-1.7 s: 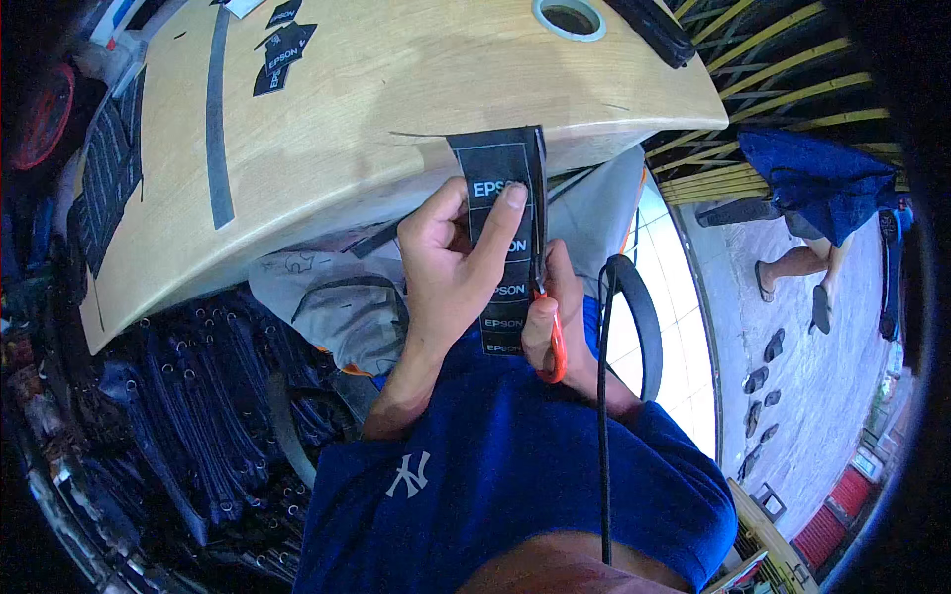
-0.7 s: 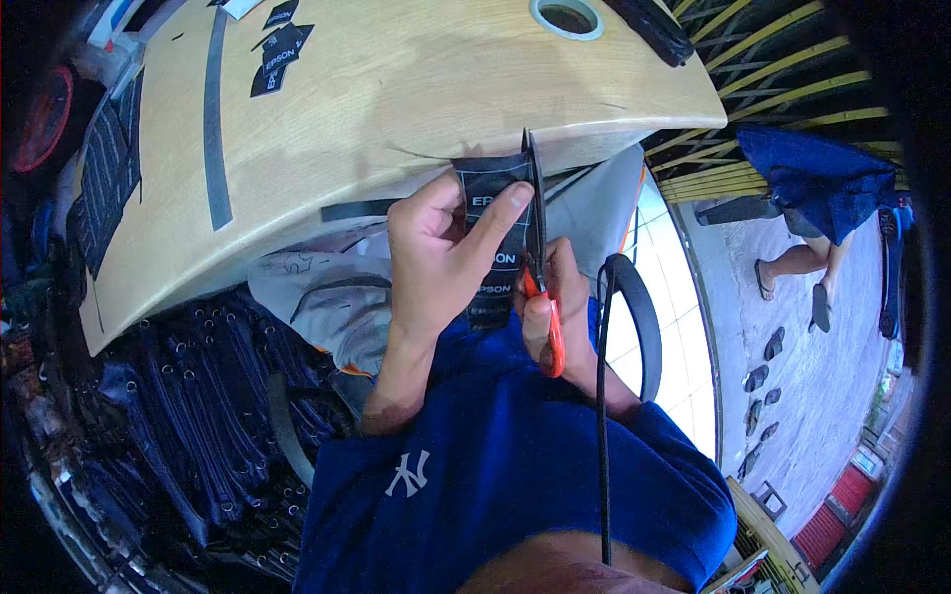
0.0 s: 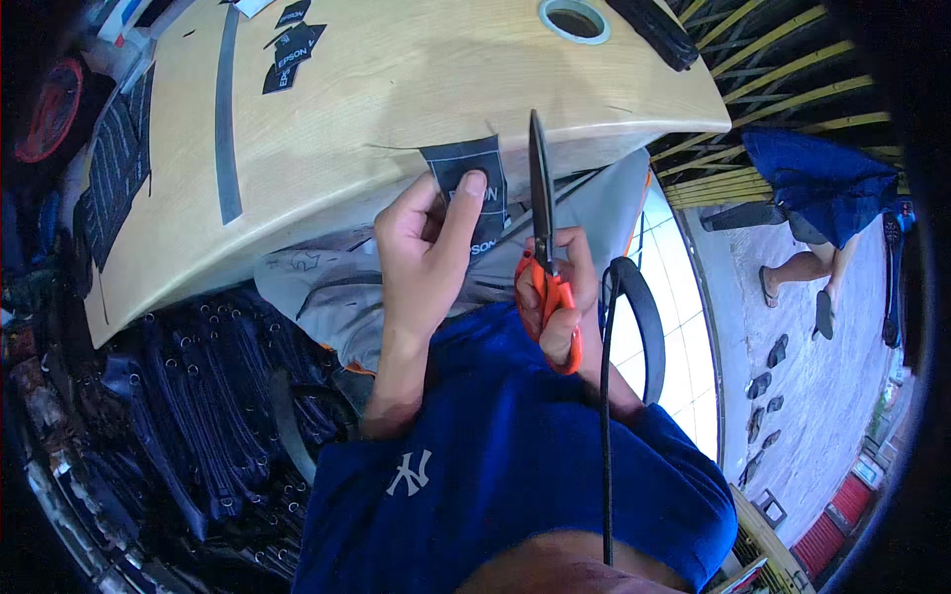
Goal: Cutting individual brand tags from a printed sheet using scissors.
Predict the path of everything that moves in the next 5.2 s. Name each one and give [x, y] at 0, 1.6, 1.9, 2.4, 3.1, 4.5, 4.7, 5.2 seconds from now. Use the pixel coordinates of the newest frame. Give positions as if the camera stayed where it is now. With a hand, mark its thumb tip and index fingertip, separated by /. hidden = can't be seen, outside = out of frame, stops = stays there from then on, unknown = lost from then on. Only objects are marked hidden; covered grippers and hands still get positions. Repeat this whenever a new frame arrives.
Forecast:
orange-handled scissors: [548, 267] [542, 270] [576, 247] [543, 276] [516, 303] [528, 303] [542, 294] [540, 246]
black strip of EPSON tags: [475, 211] [486, 199] [485, 255] [456, 246] [451, 255] [454, 251] [450, 253] [472, 272]
left hand: [475, 180]/[468, 215] [484, 179]/[475, 214] [498, 252]/[488, 259] [456, 233]/[450, 236] [464, 241]/[457, 245] [469, 231]/[457, 237] [463, 240]/[453, 245] [485, 257]/[486, 241]
right hand: [566, 313]/[536, 252] [550, 308]/[528, 245] [513, 275]/[541, 220] [533, 331]/[525, 245] [523, 350]/[501, 273] [500, 323]/[509, 306] [511, 312]/[518, 297] [489, 269]/[521, 212]

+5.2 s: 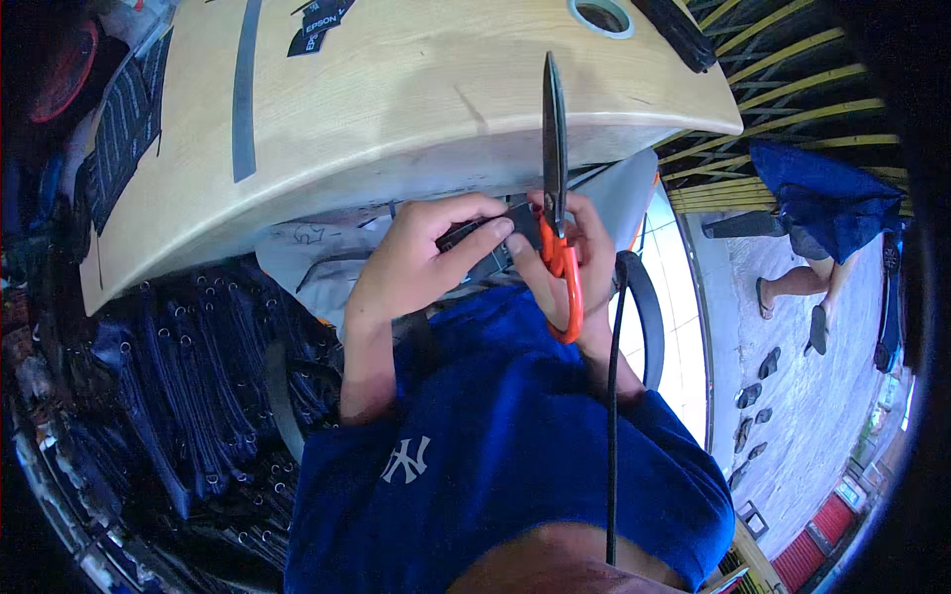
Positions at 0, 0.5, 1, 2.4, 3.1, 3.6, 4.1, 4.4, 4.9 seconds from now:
orange-handled scissors: [557, 226] [553, 215] [553, 228] [553, 302] [552, 305] [549, 289] [528, 239] [518, 218] [517, 232]
black strip of EPSON tags: [487, 247] [471, 262] [455, 245] [452, 293] [427, 313] [373, 153] [436, 221] [460, 219] [464, 236]
black EPSON tag: hidden hidden hidden [495, 238] [485, 223] [437, 30] [458, 1] stops
left hand: [502, 232]/[504, 217] [487, 278]/[497, 217] [474, 271]/[472, 194] [478, 306]/[501, 217] [474, 292]/[489, 202] [420, 109]/[427, 10] [458, 191]/[432, 148] [473, 226]/[461, 178] [467, 270]/[466, 204]
right hand: [505, 244]/[541, 191] [507, 241]/[528, 187] [518, 271]/[541, 195] [542, 334]/[552, 300] [533, 334]/[560, 301] [531, 320]/[552, 286] [491, 296]/[529, 203] [464, 261]/[507, 190] [470, 274]/[523, 171]

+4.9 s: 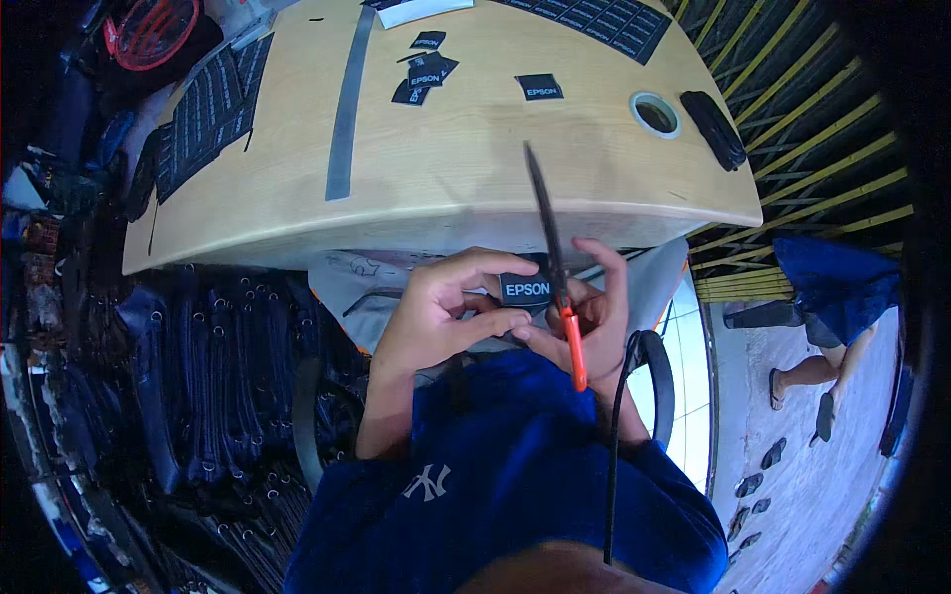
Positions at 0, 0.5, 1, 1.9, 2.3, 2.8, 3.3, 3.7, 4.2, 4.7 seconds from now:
orange-handled scissors: [563, 297] [548, 310] [594, 359] [585, 379] [585, 379] [587, 378] [595, 371] [560, 388] [565, 393] [589, 346]
black strip of EPSON tags: [520, 294] [506, 279] [484, 319] [502, 368] [502, 367] [499, 366] [492, 333] [490, 339] [498, 314] [461, 183]
black EPSON tag: hidden hidden [490, 272] [535, 326] [533, 325] [531, 323] [506, 279] [502, 300] [506, 232] [511, 130]
left hand: [518, 323]/[526, 267] [504, 299]/[499, 250] [481, 340]/[490, 260] [494, 383]/[543, 315] [492, 383]/[539, 315] [493, 380]/[542, 315] [491, 340]/[514, 278] [491, 331]/[498, 298] [491, 297]/[496, 227] [457, 152]/[424, 77]
right hand: [519, 327]/[575, 247] [516, 337]/[552, 264] [590, 432]/[586, 326] [580, 423]/[571, 354] [570, 411]/[576, 355] [569, 415]/[583, 369] [566, 410]/[587, 361] [547, 411]/[576, 391] [568, 422]/[591, 414] [563, 413]/[571, 364]

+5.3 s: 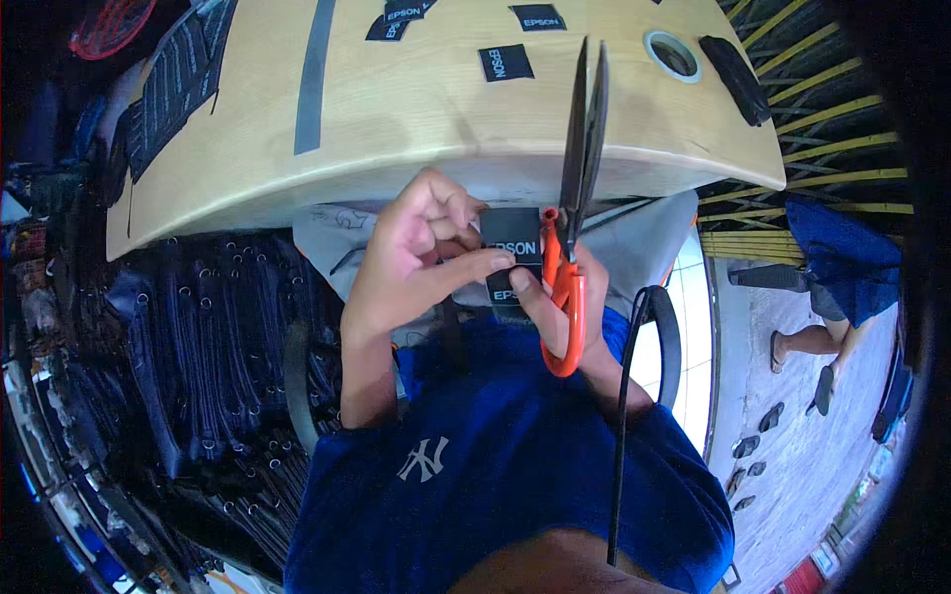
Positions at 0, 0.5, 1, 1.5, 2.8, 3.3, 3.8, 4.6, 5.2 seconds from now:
orange-handled scissors: [566, 238] [573, 228] [591, 327] [584, 342] [581, 345] [579, 345] [589, 342] [581, 294] [602, 283]
black strip of EPSON tags: [511, 267] [512, 267] [448, 295] [477, 331] [487, 332] [482, 335] [459, 306] [524, 335] [540, 342]
black EPSON tag: hidden hidden [465, 235] [516, 280] [528, 284] [521, 285] [481, 245] [543, 306] hidden
left hand: [502, 272]/[475, 221] [516, 297]/[500, 233] [444, 319]/[448, 220] [458, 360]/[500, 274] [469, 356]/[514, 277] [467, 356]/[511, 278] [454, 329]/[477, 239] [527, 348]/[532, 286] [419, 129]/[383, 51]
right hand: [508, 275]/[529, 249] [511, 267]/[533, 244] [597, 397]/[577, 334] [612, 395]/[577, 362] [605, 399]/[569, 369] [585, 389]/[581, 371] [580, 400]/[590, 370] [528, 330]/[540, 311] [547, 316]/[551, 305]

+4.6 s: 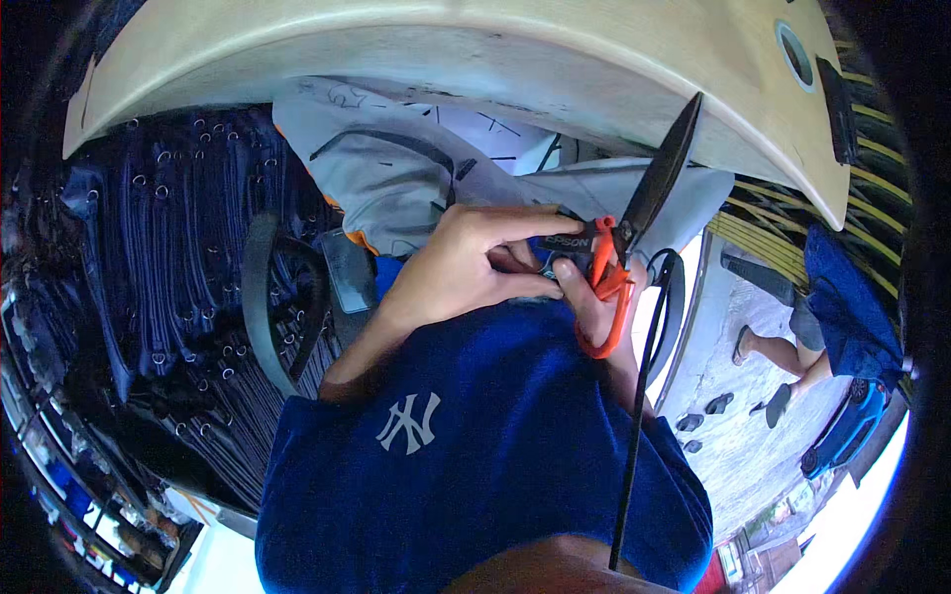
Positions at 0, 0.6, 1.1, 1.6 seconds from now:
orange-handled scissors: [621, 245] [651, 243] [636, 226] [630, 230]
black EPSON tag: [565, 241] hidden hidden outside
left hand: [549, 292]/[573, 221] outside [368, 256]/[322, 243] [373, 253]/[317, 242]
right hand: [550, 269]/[569, 249] [578, 258]/[586, 248] [567, 250]/[579, 237] [563, 249]/[574, 241]

